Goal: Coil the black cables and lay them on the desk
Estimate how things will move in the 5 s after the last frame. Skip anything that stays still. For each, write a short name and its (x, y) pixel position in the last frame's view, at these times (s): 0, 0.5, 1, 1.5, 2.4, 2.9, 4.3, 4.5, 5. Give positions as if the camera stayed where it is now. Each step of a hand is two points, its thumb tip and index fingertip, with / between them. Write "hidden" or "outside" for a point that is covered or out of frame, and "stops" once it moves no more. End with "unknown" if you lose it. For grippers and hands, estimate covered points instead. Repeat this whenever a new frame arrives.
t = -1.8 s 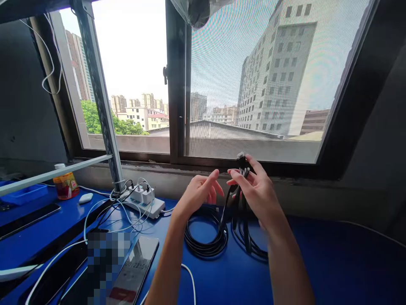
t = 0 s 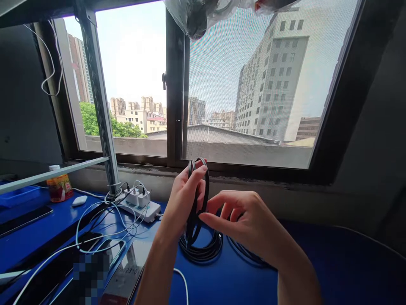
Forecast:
black cable: (197, 202) (220, 201) (243, 175) (228, 192) (210, 209) (194, 222) (239, 194) (242, 186) (240, 178)
left hand: (210, 163)/(214, 167) (194, 159)/(204, 161) (156, 147)/(165, 166) (137, 156)/(137, 185) (189, 155)/(173, 190) (191, 156)/(175, 185) (211, 171)/(195, 159) (220, 181)/(205, 158) (210, 159)/(208, 189)
right hand: (199, 213)/(202, 218) (265, 173)/(257, 175) (362, 182)/(361, 173) (335, 170)/(372, 171) (215, 182)/(210, 174) (197, 187)/(192, 177) (241, 174)/(244, 164) (245, 172)/(252, 165) (244, 178)/(257, 175)

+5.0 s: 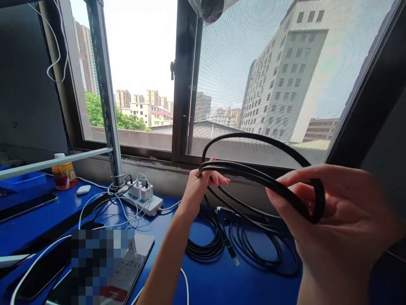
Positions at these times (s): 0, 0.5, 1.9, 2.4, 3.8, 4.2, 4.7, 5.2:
black cable: (257, 178) (240, 195) (250, 187) (246, 173) (242, 183) (246, 184) (241, 182) (225, 179)
left hand: (221, 154)/(216, 186) (212, 155)/(205, 191) unknown
right hand: (264, 178)/(280, 176) (237, 182)/(242, 164) (253, 182)/(270, 201) (244, 178)/(267, 176) (260, 161)/(251, 157) (265, 162)/(261, 159) (262, 161)/(270, 149) (243, 161)/(249, 160)

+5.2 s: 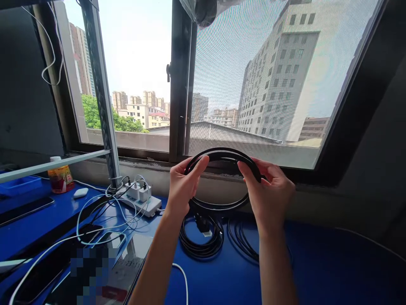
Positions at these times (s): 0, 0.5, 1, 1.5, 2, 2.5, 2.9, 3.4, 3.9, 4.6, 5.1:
black cable: (221, 178) (217, 194) hidden (221, 232) (202, 222) (197, 229) (200, 229) (203, 231) (207, 234) (210, 232) (196, 231)
black cable: (247, 242) (247, 242) (247, 242) (247, 242) (247, 242) (247, 242) (247, 242) (247, 242) (257, 240) (257, 239) (261, 238)
left hand: (213, 154)/(200, 174) (198, 151)/(190, 176) (208, 155)/(199, 184) (195, 178)/(188, 206) (191, 219)/(187, 210) (182, 220)/(184, 212) (181, 222)/(183, 212) (184, 223)/(184, 212) (187, 218)/(190, 214) (190, 216)/(195, 216) (194, 216)/(198, 218)
right hand: (237, 160)/(244, 159) (223, 170)/(234, 185) (239, 172)/(226, 179) (205, 188)/(207, 176) (208, 193)/(206, 190) (207, 210)/(211, 208) (208, 212)/(212, 209) (212, 206)/(216, 206) (262, 219)/(267, 221) (260, 215)/(262, 219) unknown

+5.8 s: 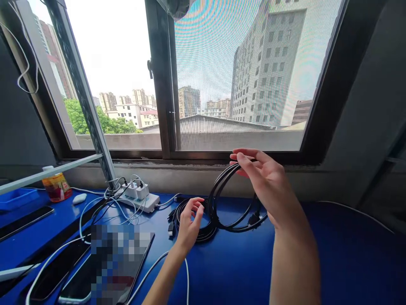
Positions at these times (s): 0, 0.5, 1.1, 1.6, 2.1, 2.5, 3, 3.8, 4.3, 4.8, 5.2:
black cable: (236, 197) (230, 202) (173, 182) (192, 180) (173, 189) (175, 158) (180, 170) (174, 199) (173, 187) (192, 187) (214, 180)
left hand: (202, 204)/(206, 203) (235, 181)/(227, 191) (201, 154)/(210, 153) (204, 159)/(218, 160) (171, 158)/(188, 171) (132, 149)/(152, 153) (136, 149)/(160, 178) (178, 148)/(186, 182) (145, 150)/(155, 177) (186, 148)/(192, 186) (194, 153)/(188, 157)
right hand: (235, 154)/(230, 153) (225, 150)/(222, 149) (193, 180)/(192, 175) (185, 174)/(187, 174) (213, 158)/(219, 164) (304, 141)/(286, 150) (253, 145)/(274, 174) (184, 174)/(187, 169) (221, 149)/(230, 146) (198, 180)/(203, 157) (228, 157)/(237, 143)

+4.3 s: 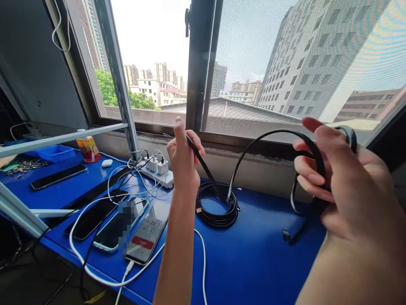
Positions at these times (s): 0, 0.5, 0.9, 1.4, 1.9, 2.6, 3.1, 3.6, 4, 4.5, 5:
black cable: (263, 165) (257, 175) (289, 173) (324, 160) (284, 171) (297, 175) (294, 172) (326, 147) (284, 154) (264, 141) (256, 145)
left hand: (179, 118)/(192, 152) (233, 121)/(236, 170) (247, 127)/(234, 133) (276, 152)/(270, 147) (250, 120)/(230, 157) (264, 117)/(244, 157) (262, 160)/(261, 182) unknown
right hand: (299, 125)/(298, 126) (247, 164)/(250, 137) (298, 139)/(309, 123) (364, 135)/(405, 112) (299, 141)/(317, 121) (334, 131)/(299, 125) (333, 125)/(338, 123) (365, 126)/(403, 149) (335, 135)/(371, 157) (327, 118)/(296, 125) (285, 127)/(288, 116)

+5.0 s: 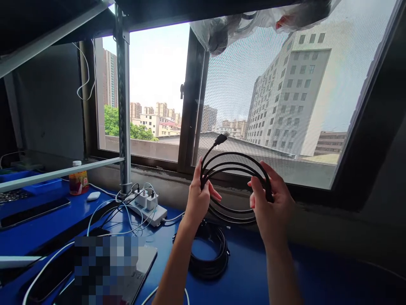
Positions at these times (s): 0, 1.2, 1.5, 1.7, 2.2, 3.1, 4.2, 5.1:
black cable: (235, 186) (240, 195) (228, 201) (223, 200) (227, 205) (225, 208) (207, 236) (208, 240)
left hand: (211, 179)/(201, 157) (221, 168)/(215, 191) (226, 173)/(221, 195) (216, 167)/(216, 189) (209, 165)/(200, 195) (207, 170)/(204, 190) (200, 228)/(197, 224) (197, 231)/(193, 217)
right hand: (250, 176)/(255, 164) (246, 176)/(254, 166) (240, 180)/(240, 168) (234, 181)/(238, 173) (233, 185)/(243, 196) (225, 191)/(232, 169) (213, 217)/(217, 217) (226, 218)/(227, 219)

